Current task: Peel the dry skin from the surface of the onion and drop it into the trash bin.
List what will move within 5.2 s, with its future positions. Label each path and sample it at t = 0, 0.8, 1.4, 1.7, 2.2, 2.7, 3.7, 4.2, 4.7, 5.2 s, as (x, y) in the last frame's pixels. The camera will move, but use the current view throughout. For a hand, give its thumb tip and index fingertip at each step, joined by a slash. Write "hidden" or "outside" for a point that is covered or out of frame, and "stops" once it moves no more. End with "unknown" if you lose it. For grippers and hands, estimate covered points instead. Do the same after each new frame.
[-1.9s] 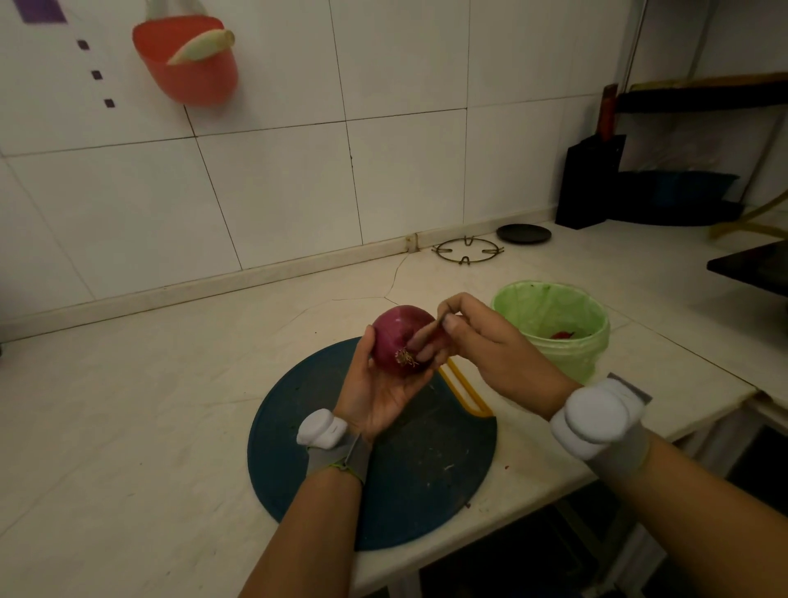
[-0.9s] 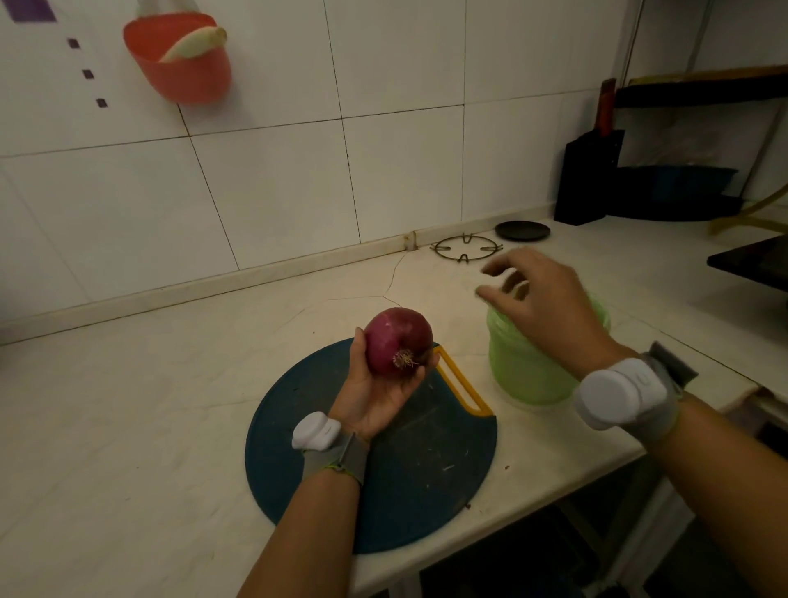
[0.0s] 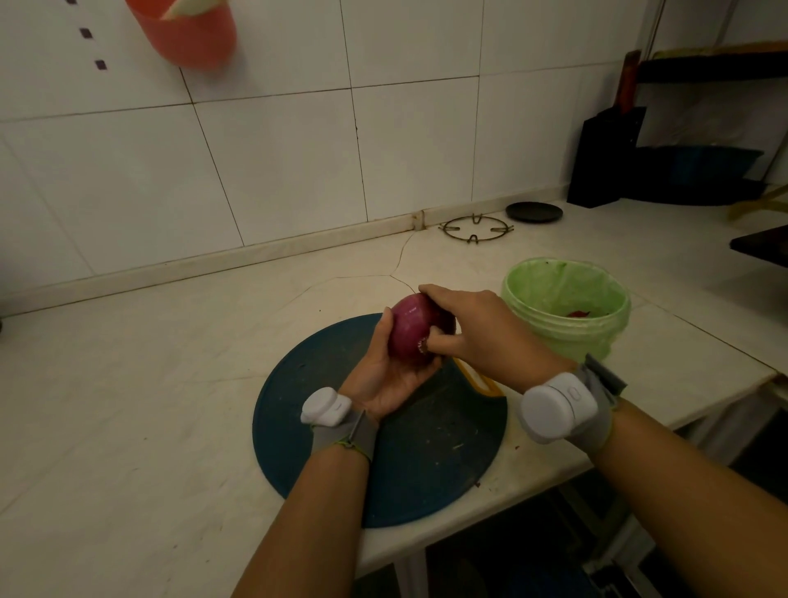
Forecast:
red onion: (420, 328) (426, 334) (428, 336) (419, 324) (415, 323) (425, 329) (450, 368) (442, 340) (439, 328) (444, 341)
dark red strip of onion skin: hidden hidden hidden hidden hidden hidden (474, 294) (570, 285) hidden hidden
left hand: (401, 308)/(435, 316) (401, 306)/(449, 329) (409, 311)/(444, 330) (383, 301)/(437, 318) (408, 321)/(432, 302) (419, 329)/(439, 307) (454, 378)/(490, 337) (429, 368)/(455, 322) (452, 366)/(455, 321) (455, 360)/(448, 299)
right hand: (421, 329)/(414, 280) (428, 330)/(424, 284) (428, 338)/(420, 289) (433, 331)/(429, 283) (436, 313)/(436, 310) (443, 309)/(445, 311) (497, 266)/(500, 268) (591, 252)/(594, 248) (555, 250)/(549, 246) (446, 337)/(443, 293)

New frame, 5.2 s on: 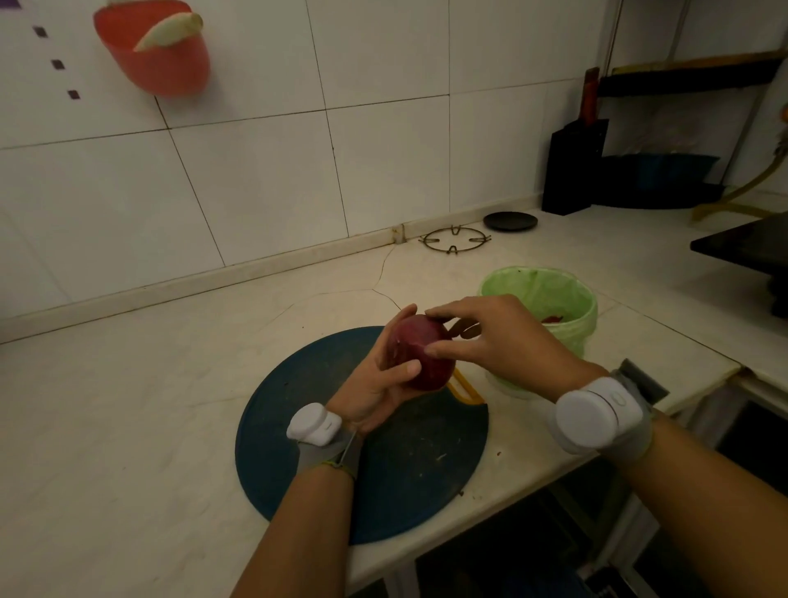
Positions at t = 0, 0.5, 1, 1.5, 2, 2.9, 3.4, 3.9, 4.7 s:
red onion: (421, 351) (430, 364) (430, 365) (430, 363) (424, 356) (424, 366) (422, 372) (415, 362) (395, 370)
small scrap of onion skin: hidden hidden hidden hidden hidden hidden hidden (441, 335) (428, 371)
left hand: (432, 370)/(425, 310) (444, 388)/(440, 330) (445, 383)/(441, 333) (444, 377)/(437, 333) (435, 372)/(430, 327) (440, 375)/(434, 338) (427, 371)/(424, 351) (402, 345)/(418, 342) (378, 350)/(421, 355)
right hand: (423, 348)/(418, 305) (444, 357)/(443, 328) (449, 350)/(447, 334) (456, 350)/(464, 355) (425, 359)/(438, 325) (453, 348)/(445, 340) (429, 367)/(431, 338) (447, 315)/(439, 316) (429, 325)/(423, 332)

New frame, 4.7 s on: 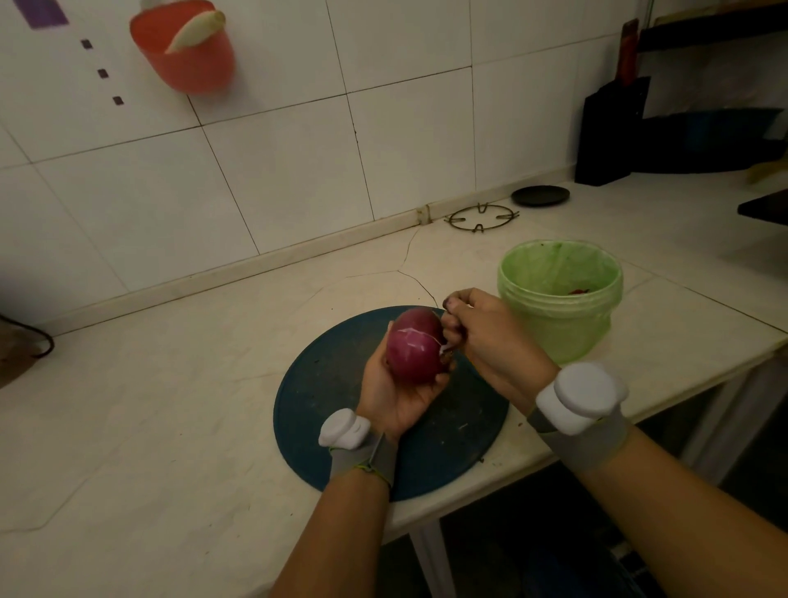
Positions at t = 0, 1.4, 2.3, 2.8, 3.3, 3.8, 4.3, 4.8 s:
red onion: (416, 345) (437, 341) (439, 341) (440, 344) (438, 340) (432, 337) (436, 336) (409, 329)
left hand: (400, 327)/(442, 331) (443, 343)/(434, 308) (441, 347)/(436, 308) (444, 349)/(438, 309) (437, 344)/(436, 307) (435, 338)/(430, 306) (432, 338)/(435, 309) (398, 325)/(424, 308)
right hand: (448, 301)/(441, 307) (443, 333)/(438, 295) (453, 344)/(446, 300) (459, 343)/(454, 314) (470, 315)/(457, 297) (445, 330)/(457, 320) (460, 308)/(466, 312) (476, 287)/(478, 286)

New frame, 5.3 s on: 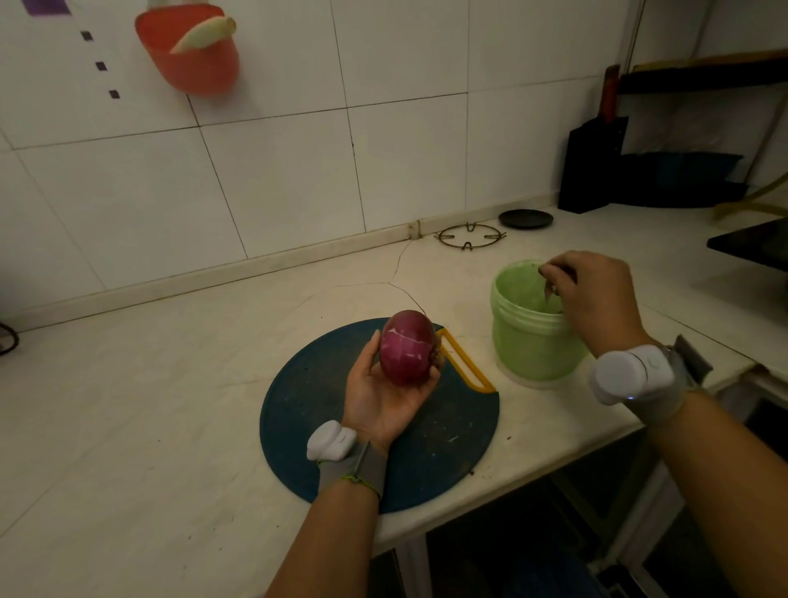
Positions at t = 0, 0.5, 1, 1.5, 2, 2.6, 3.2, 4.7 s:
red onion: (408, 348) (420, 343) (432, 353) (438, 360) (427, 348) (418, 352) (394, 345) (428, 346)
left hand: (395, 332)/(428, 326) (421, 348)/(417, 316) (443, 362)/(424, 316) (447, 371)/(432, 318) (435, 354)/(423, 316) (416, 338)/(420, 324) (372, 332)/(408, 325) (425, 354)/(428, 322)
right hand: (545, 260)/(543, 274) (461, 312)/(453, 285) (443, 356)/(449, 336) (465, 350)/(469, 345) (444, 346)/(454, 321) (440, 322)/(444, 326) (466, 317)/(447, 313) (505, 267)/(510, 268)

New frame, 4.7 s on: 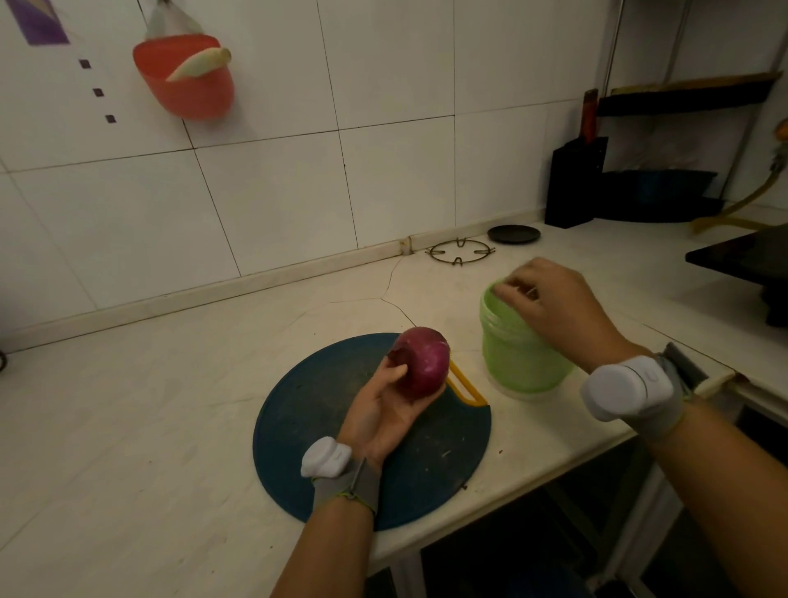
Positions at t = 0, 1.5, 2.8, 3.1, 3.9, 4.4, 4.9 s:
red onion: (420, 361) (429, 369) (433, 377) (431, 379) (431, 378) (418, 363) (415, 365)
left hand: (417, 369)/(420, 337) (423, 367)/(431, 346) (410, 352)/(433, 346) (408, 351)/(438, 352) (407, 349)/(443, 356) (403, 347)/(419, 338) (412, 358)/(416, 338)
right hand: (492, 284)/(498, 284) (441, 373)/(433, 332) (449, 407)/(423, 358) (447, 414)/(425, 367) (444, 410)/(448, 374) (427, 364)/(439, 347) (436, 330)/(442, 327)

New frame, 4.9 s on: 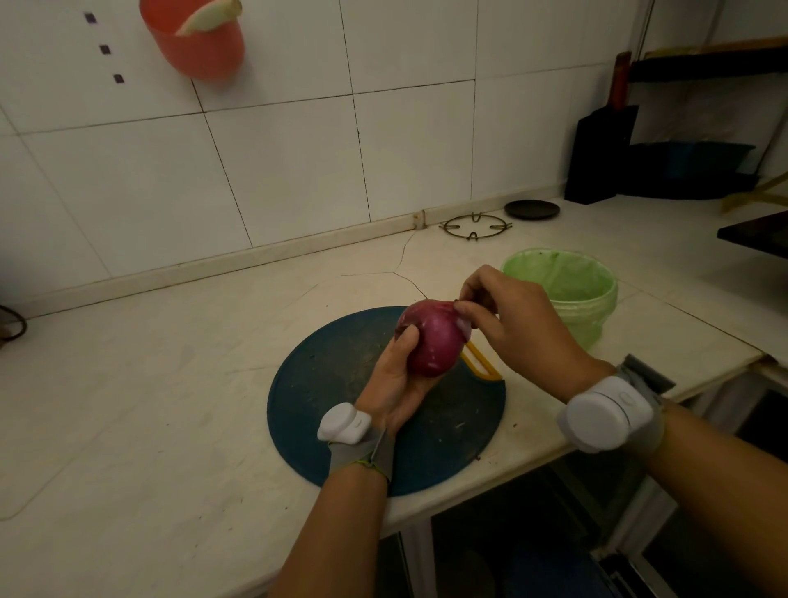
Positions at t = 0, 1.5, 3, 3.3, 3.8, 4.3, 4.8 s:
red onion: (432, 337) (418, 334) (438, 341) (438, 341) (455, 357) (448, 335) (367, 332)
thin strip of onion skin: (463, 321) (439, 321) hidden hidden hidden hidden hidden
broad pink piece of onion skin: hidden hidden hidden hidden (462, 296) (573, 242) (593, 284)
left hand: (431, 328)/(433, 310) (402, 315)/(447, 317) (416, 323)/(474, 327) (415, 320)/(475, 328) (440, 364)/(467, 329) (430, 328)/(460, 328) (365, 314)/(362, 332)
right hand: (454, 301)/(460, 298) (431, 299)/(436, 318) (447, 327)/(433, 281) (447, 301)/(441, 299) (480, 272)/(471, 272) (576, 230)/(568, 224) (534, 231)/(531, 229)

